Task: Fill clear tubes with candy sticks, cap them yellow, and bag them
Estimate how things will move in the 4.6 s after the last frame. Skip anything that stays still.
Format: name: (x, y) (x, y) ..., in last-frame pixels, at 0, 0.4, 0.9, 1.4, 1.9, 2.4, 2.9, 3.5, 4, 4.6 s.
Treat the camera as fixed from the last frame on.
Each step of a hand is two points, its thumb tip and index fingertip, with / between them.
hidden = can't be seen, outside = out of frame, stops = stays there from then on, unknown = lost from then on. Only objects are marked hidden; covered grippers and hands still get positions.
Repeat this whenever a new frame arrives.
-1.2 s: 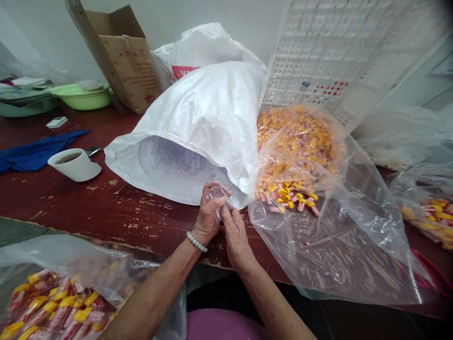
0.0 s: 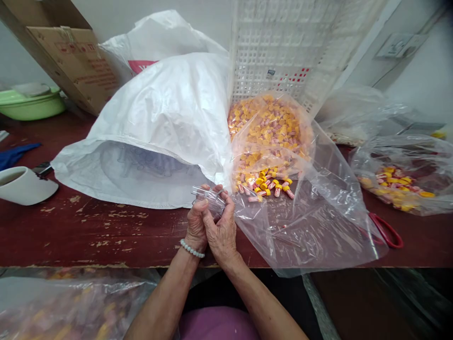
bunch of clear plastic tubes: (210, 201) (211, 203) (215, 206) (218, 211) (206, 204) (220, 213) (218, 212) (221, 220) (218, 216) (224, 213)
left hand: (207, 201)/(206, 190) (202, 199)/(208, 189) (197, 191)/(198, 190) (220, 203)/(223, 190) (213, 204)/(212, 195) (227, 222)/(221, 200) (227, 220)/(218, 200) (227, 227)/(224, 214) (228, 227)/(223, 206) (234, 227)/(226, 202)
right hand: (206, 209)/(222, 192) (210, 211)/(222, 196) (226, 209)/(230, 199) (228, 209)/(223, 201) (228, 211)/(227, 203) unknown

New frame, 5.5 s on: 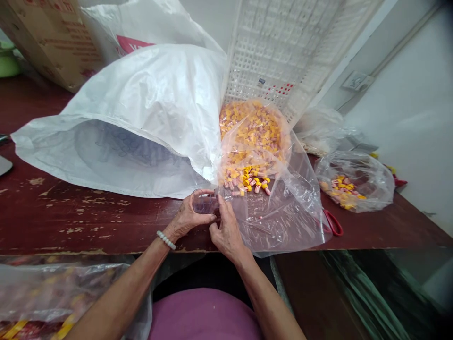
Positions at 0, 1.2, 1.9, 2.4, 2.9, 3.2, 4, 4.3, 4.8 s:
yellow-capped candy stick: hidden hidden hidden (225, 195) (212, 201) (214, 197) hidden hidden hidden
left hand: (217, 217)/(214, 194) (216, 223)/(212, 204) (216, 217)/(209, 198) (217, 220)/(211, 200) (215, 218)/(210, 200) (216, 216)/(210, 198) (216, 219)/(213, 203) (214, 220)/(213, 204) (212, 216)/(209, 200)
right hand: (216, 224)/(217, 193) (220, 201)/(221, 197) (255, 184)/(257, 182) (220, 199)/(225, 194) (217, 209)/(212, 204) (249, 188)/(246, 184) (223, 201)/(212, 186) (226, 210)/(208, 201) (207, 224)/(208, 196)

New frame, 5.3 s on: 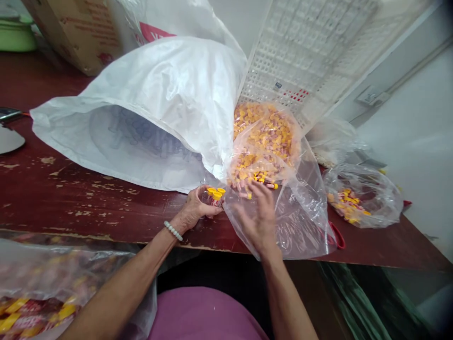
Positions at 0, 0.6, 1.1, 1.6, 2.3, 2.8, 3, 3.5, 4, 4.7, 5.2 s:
bunch of clear plastic tubes: (212, 195) (215, 200) (217, 204) (215, 201) (215, 205) (219, 214) (219, 209) (222, 219) (220, 256) (211, 293) outside
left hand: (223, 212)/(215, 194) (225, 215)/(218, 198) (222, 216)/(219, 201) (223, 214)/(217, 199) (222, 217)/(221, 203) (224, 226)/(224, 216) (226, 225)/(224, 213) (228, 241)/(232, 227) (234, 268)/(235, 236) (231, 313)/(233, 278) outside/(22, 310)
right hand: (235, 205)/(242, 186) (244, 199)/(241, 194) (233, 204)/(225, 196) (253, 187)/(252, 184) (223, 196)/(215, 188) (204, 172)/(212, 156) (242, 164)/(238, 154) (209, 246)/(212, 204) (208, 290)/(231, 222) (204, 318)/(219, 263) (200, 297)/(212, 239)

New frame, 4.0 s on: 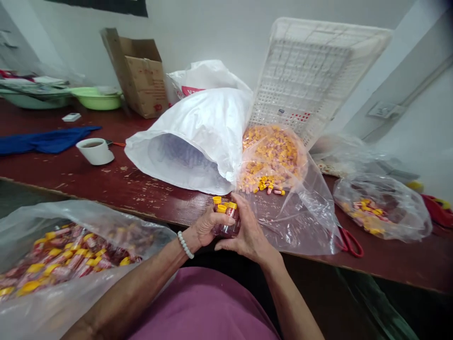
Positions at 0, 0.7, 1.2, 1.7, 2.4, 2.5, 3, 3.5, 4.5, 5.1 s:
bunch of clear plastic tubes: (226, 216) (219, 231) (109, 224) (55, 246) hidden hidden hidden hidden hidden hidden
left hand: (234, 222)/(237, 207) (230, 240)/(233, 225) (127, 229)/(132, 220) (84, 246)/(70, 232) (194, 172)/(201, 167) (206, 171)/(209, 168) (215, 180)/(213, 174) (217, 167)/(217, 168) (215, 177)/(217, 171) (212, 180)/(217, 166)
right hand: (218, 240)/(233, 194) (214, 251)/(224, 212) (213, 243)/(222, 210) (219, 239)/(220, 220) (252, 227)/(250, 217) (257, 227)/(255, 218) (220, 188)/(218, 180) (229, 174)/(228, 164) (219, 179)/(220, 173) (216, 178)/(213, 169)

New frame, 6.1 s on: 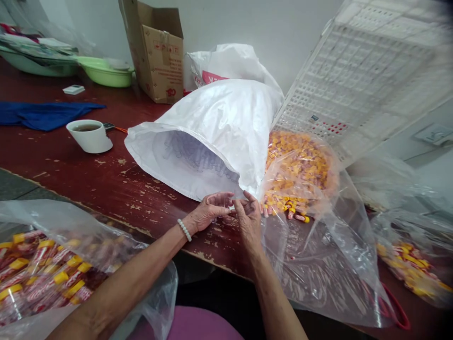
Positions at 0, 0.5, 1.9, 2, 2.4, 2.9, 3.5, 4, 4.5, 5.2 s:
bunch of clear plastic tubes: (230, 203) (229, 207) (245, 226) (247, 227) (252, 234) (245, 224) (255, 236) (256, 239) (245, 223) (254, 232)
yellow-capped candy stick: hidden hidden hidden hidden hidden hidden (270, 228) (257, 230) (242, 215) (255, 225)
left hand: (231, 211)/(233, 196) (238, 219)/(234, 199) (253, 245)/(255, 224) (255, 247)/(255, 225) (259, 250)/(260, 229) (256, 243)/(250, 220) (262, 256)/(265, 234) (263, 261)/(265, 234) (253, 238)/(249, 223) (258, 248)/(260, 232)
right hand: (237, 201)/(243, 192) (221, 215)/(238, 193) (269, 241)/(284, 216) (255, 254)/(273, 222) (250, 257)/(259, 229) (295, 213)/(294, 205) (275, 234)/(274, 228) (245, 259)/(257, 227) (289, 208)/(289, 205) (290, 243)/(285, 228)

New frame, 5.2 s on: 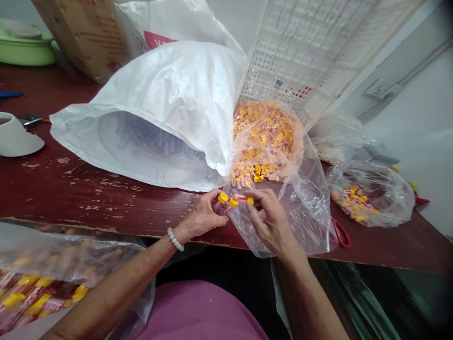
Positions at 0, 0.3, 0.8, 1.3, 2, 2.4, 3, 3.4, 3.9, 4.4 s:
bunch of clear plastic tubes: (222, 205) (224, 208) (212, 198) (214, 198) (225, 210) (220, 209) (210, 210) (211, 216) (202, 227) outside
yellow-capped candy stick: (245, 199) (234, 207) hidden hidden hidden hidden hidden hidden hidden hidden
left hand: (228, 218)/(228, 204) (227, 221)/(230, 205) (221, 211)/(217, 198) (220, 211)/(218, 198) (225, 220)/(230, 204) (226, 226)/(226, 203) (220, 227)/(223, 204) (216, 233)/(217, 203) (210, 242)/(211, 217) outside
right hand: (252, 207)/(246, 195) (241, 216)/(240, 193) (265, 185)/(262, 183) (261, 182)/(262, 181) (241, 211)/(235, 194) (233, 222)/(219, 203) (205, 235)/(205, 204) (201, 237)/(207, 202) (188, 250)/(192, 212) (189, 239)/(190, 212)

